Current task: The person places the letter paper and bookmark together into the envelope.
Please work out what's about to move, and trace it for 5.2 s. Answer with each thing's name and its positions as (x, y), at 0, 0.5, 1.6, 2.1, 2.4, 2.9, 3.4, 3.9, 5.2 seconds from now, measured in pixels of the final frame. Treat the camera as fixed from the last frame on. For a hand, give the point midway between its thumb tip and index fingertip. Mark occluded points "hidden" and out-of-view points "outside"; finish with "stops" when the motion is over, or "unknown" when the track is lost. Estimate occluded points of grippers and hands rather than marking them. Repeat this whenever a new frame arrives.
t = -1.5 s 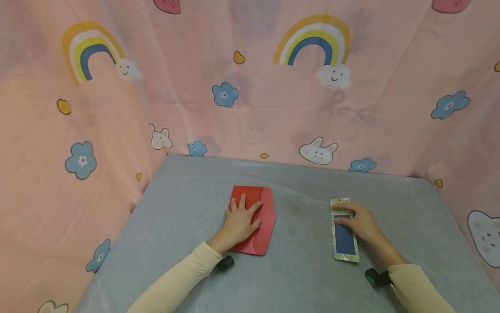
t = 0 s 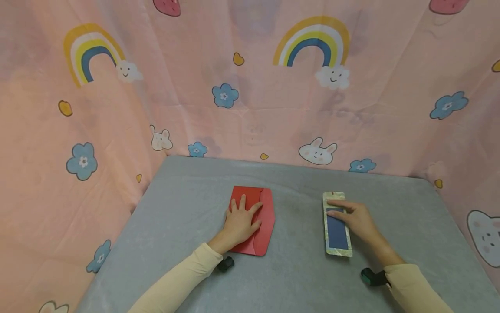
patterned letter paper with blue bookmark: (337, 225) (330, 223) (313, 220) (299, 218) (292, 218) (283, 218) (278, 217) (273, 218) (266, 218)
right hand: (334, 206) (331, 206) (315, 202) (302, 202) (295, 203) (286, 201) (280, 202) (276, 204) (271, 205)

